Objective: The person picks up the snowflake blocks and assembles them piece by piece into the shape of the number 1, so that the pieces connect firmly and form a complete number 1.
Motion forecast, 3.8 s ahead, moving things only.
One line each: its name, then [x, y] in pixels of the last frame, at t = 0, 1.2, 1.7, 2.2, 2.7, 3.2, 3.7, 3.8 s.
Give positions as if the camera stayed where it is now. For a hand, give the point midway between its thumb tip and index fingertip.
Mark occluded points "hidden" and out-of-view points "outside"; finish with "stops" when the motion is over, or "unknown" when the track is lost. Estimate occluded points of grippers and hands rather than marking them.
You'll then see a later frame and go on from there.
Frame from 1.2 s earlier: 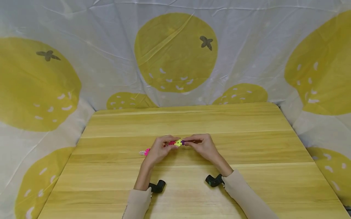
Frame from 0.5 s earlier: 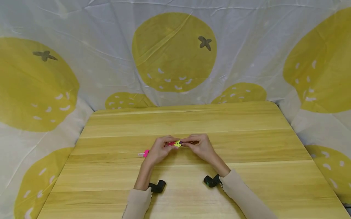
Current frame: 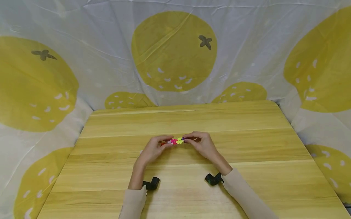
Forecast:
multicolored snowflake block chain: [166, 144] [170, 139] [174, 135] [177, 136] stops
left hand: [170, 142] [164, 139] [168, 135] [173, 135] stops
right hand: [180, 139] [186, 130] [182, 132] [176, 136] [176, 137] [176, 136] [176, 133] [177, 133]

